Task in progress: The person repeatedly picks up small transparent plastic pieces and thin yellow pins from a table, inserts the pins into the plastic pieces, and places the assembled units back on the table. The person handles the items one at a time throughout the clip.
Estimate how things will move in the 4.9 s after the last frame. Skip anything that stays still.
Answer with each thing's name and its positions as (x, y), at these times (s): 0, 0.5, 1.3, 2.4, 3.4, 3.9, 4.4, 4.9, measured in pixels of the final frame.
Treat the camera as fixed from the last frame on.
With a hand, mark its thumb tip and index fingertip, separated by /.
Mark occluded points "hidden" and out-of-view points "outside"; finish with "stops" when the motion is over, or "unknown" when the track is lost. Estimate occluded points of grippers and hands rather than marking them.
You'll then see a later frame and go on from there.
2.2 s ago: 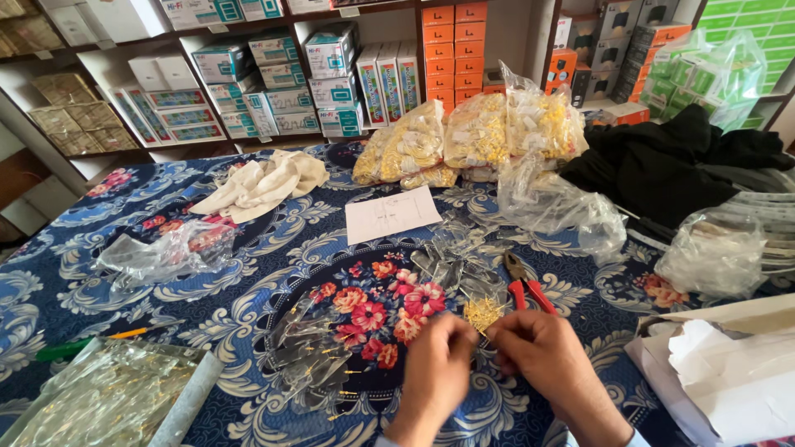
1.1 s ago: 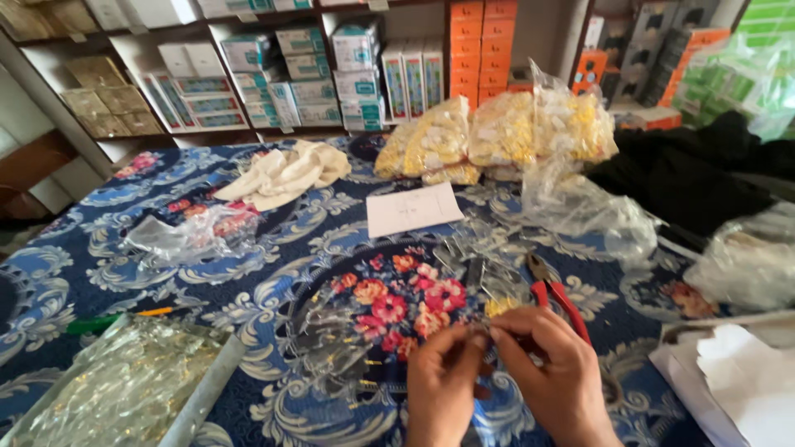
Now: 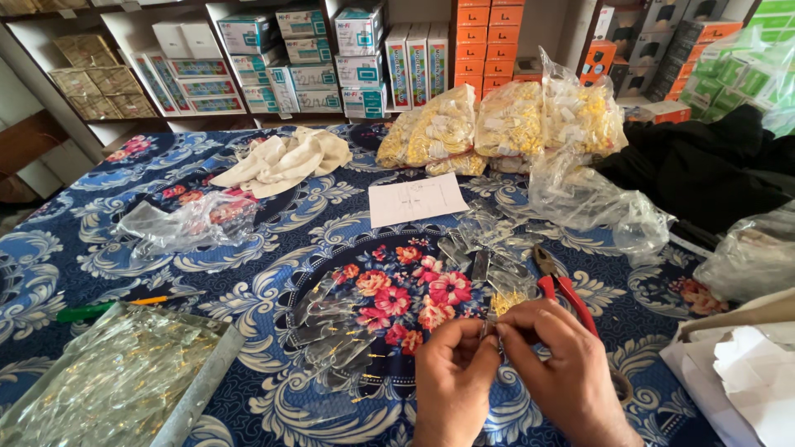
clear plastic piece: (489, 335) (490, 339) (479, 346) (390, 310) hidden hidden hidden hidden
thin yellow pin: hidden hidden hidden hidden hidden hidden (517, 326) (501, 336)
left hand: (495, 341)/(497, 332) (504, 343)/(500, 330) (498, 346)/(498, 338) (396, 305)/(392, 305) (509, 333)/(512, 329) (504, 328)/(502, 319) (480, 354)/(488, 335) (484, 329)/(485, 327)
right hand: (507, 331)/(509, 321) (519, 326)/(512, 328) (513, 328)/(506, 335) (529, 315)/(525, 318) (551, 313)/(550, 315) (545, 310)/(544, 315) (535, 320)/(532, 318) (517, 329)/(512, 337)

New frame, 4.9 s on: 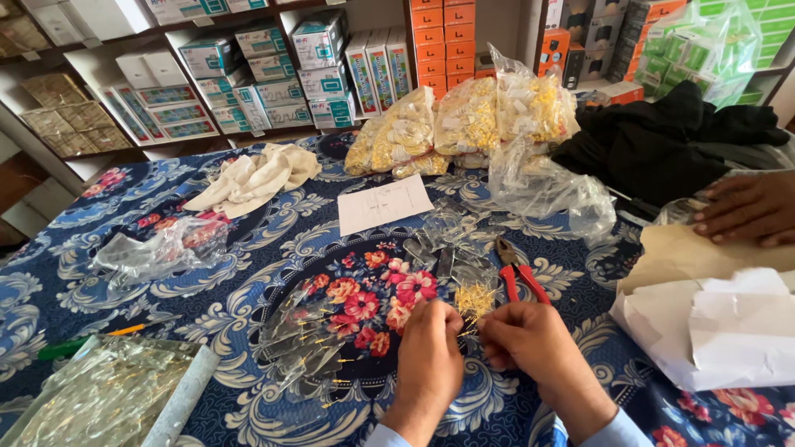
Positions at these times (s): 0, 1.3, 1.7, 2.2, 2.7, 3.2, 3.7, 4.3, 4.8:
clear plastic piece: hidden hidden hidden (465, 271) (456, 322) (456, 324) (455, 328) (447, 343) (446, 340)
thin yellow pin: (470, 329) (466, 330) (522, 288) (507, 291) (460, 312) (451, 315) (461, 316) (467, 325) (469, 324)
left hand: (449, 324)/(450, 322) (462, 335)/(465, 337) (454, 277)/(477, 269) (462, 275)/(462, 266) (451, 327)/(456, 321) (457, 331)/(461, 323) (459, 338)/(462, 327) (459, 343)/(463, 333) (466, 338)/(462, 338)
right hand: (484, 321)/(481, 329) (474, 322)/(472, 328) (535, 285)/(528, 290) (521, 288)/(516, 290) (472, 316)/(474, 307) (463, 322)/(467, 310) (473, 318)/(472, 317) (476, 321)/(473, 328) (482, 325)/(482, 333)

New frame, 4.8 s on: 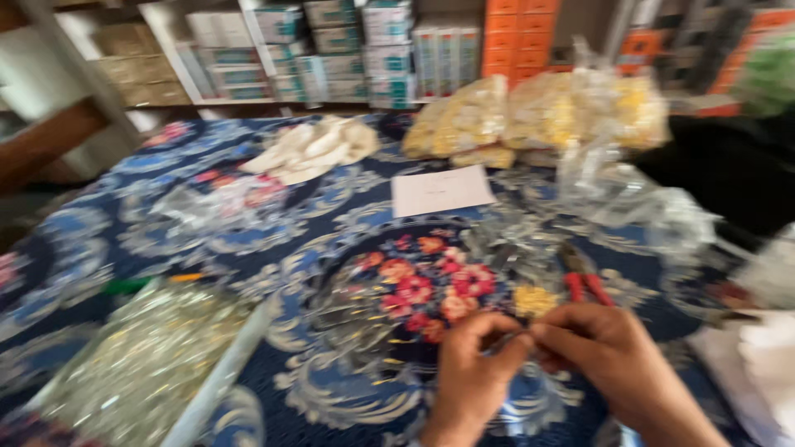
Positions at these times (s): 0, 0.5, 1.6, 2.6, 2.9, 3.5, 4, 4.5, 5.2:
clear plastic piece: (506, 340) (483, 328) hidden hidden hidden hidden hidden hidden hidden
clear plastic piece: hidden hidden hidden hidden (484, 286) (493, 324) (486, 312) (509, 317) (522, 319)
thin yellow pin: hidden hidden hidden (531, 318) (528, 318) (510, 324) (513, 316) (533, 312) (532, 312)
left hand: (528, 341)/(523, 341) (499, 322)/(497, 320) (494, 308)/(491, 305) (499, 290)/(489, 278) (498, 300)/(480, 272) (506, 324)/(499, 316) (502, 313)/(498, 303) (506, 313)/(514, 305) (517, 317)/(518, 313)
right hand: (543, 331)/(540, 338) (534, 321)/(531, 326) (523, 340)/(519, 329) (540, 313)/(541, 310) (537, 308)/(529, 309) (515, 324)/(507, 331) (535, 313)/(522, 315) (544, 310)/(540, 305) (541, 315)/(547, 304)

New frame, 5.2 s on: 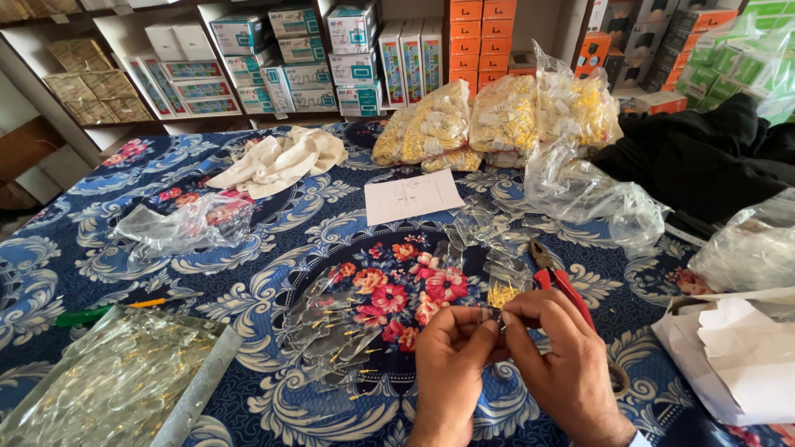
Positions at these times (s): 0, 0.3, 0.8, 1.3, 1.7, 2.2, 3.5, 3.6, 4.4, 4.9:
clear plastic piece: (494, 323) (494, 323) (489, 318) (492, 318) (490, 320) (478, 330) (471, 335) (450, 324) hidden hidden
left hand: (490, 321)/(491, 317) (491, 323)/(492, 320) (492, 323)/(495, 317) (493, 322)/(499, 315) (489, 320)/(495, 313) (492, 323)/(496, 316) (492, 330)/(489, 334) (463, 308)/(459, 311) (414, 299)/(406, 297) (456, 311)/(449, 313)
right hand: (510, 318)/(515, 308) (508, 320)/(514, 309) (505, 319)/(510, 307) (506, 318)/(510, 304) (501, 322)/(505, 307) (507, 313)/(501, 313) (503, 321)/(496, 327) (503, 315)/(497, 320) (517, 325)/(509, 315) (511, 325)/(505, 316)

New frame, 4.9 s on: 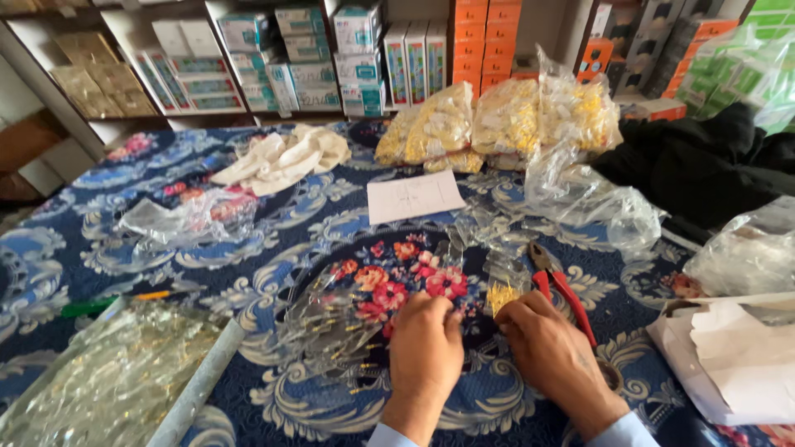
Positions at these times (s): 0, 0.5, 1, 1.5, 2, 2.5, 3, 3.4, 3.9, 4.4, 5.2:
clear plastic piece: hidden (439, 235) (440, 279) (465, 313) (486, 318) (489, 317) (490, 317) (489, 316) (482, 328) (480, 329) (318, 303)
left hand: (455, 311)/(448, 313) (439, 246)/(438, 241) (451, 289)/(438, 271) (476, 319)/(470, 303) (485, 320)/(486, 312) (487, 316)/(492, 314) (491, 317)/(494, 314) (493, 318)/(494, 309) (499, 322)/(495, 315) (504, 331)/(499, 328) (316, 301)/(313, 301)
right hand: (509, 326)/(503, 317) (515, 319)/(512, 300) (522, 305)/(514, 308) (523, 306)/(514, 306) (507, 316)/(506, 306) (506, 316)/(508, 306) (503, 317)/(507, 307) (509, 313)/(512, 308) (513, 312)/(505, 313) (515, 315)/(508, 322) (508, 314)/(506, 320)

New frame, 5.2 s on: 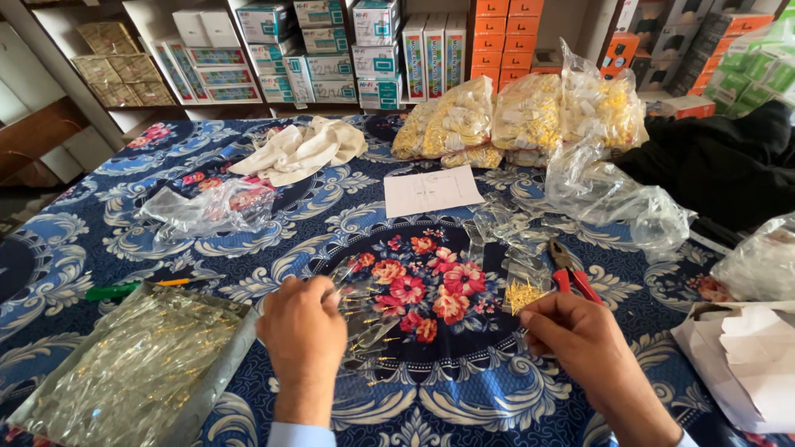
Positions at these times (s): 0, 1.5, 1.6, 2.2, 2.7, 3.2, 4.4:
clear plastic piece: (475, 241) (475, 241) (475, 241) (475, 241) (475, 241) (475, 241) (501, 315)
thin yellow pin: hidden (505, 319) (503, 317) (516, 312) (518, 315) (545, 296) (512, 307)
left hand: (334, 294)/(331, 294) (499, 314)/(503, 326) (496, 312)/(501, 321) (508, 314)/(513, 318) (510, 318)/(515, 319) (474, 271)/(488, 261) (500, 317)/(505, 317)
right hand: (527, 313)/(525, 319) (512, 335)/(516, 320) (511, 330)/(514, 316) (528, 310)/(525, 313) (532, 308)/(524, 314) (558, 296)/(550, 299) (527, 312)/(528, 302)

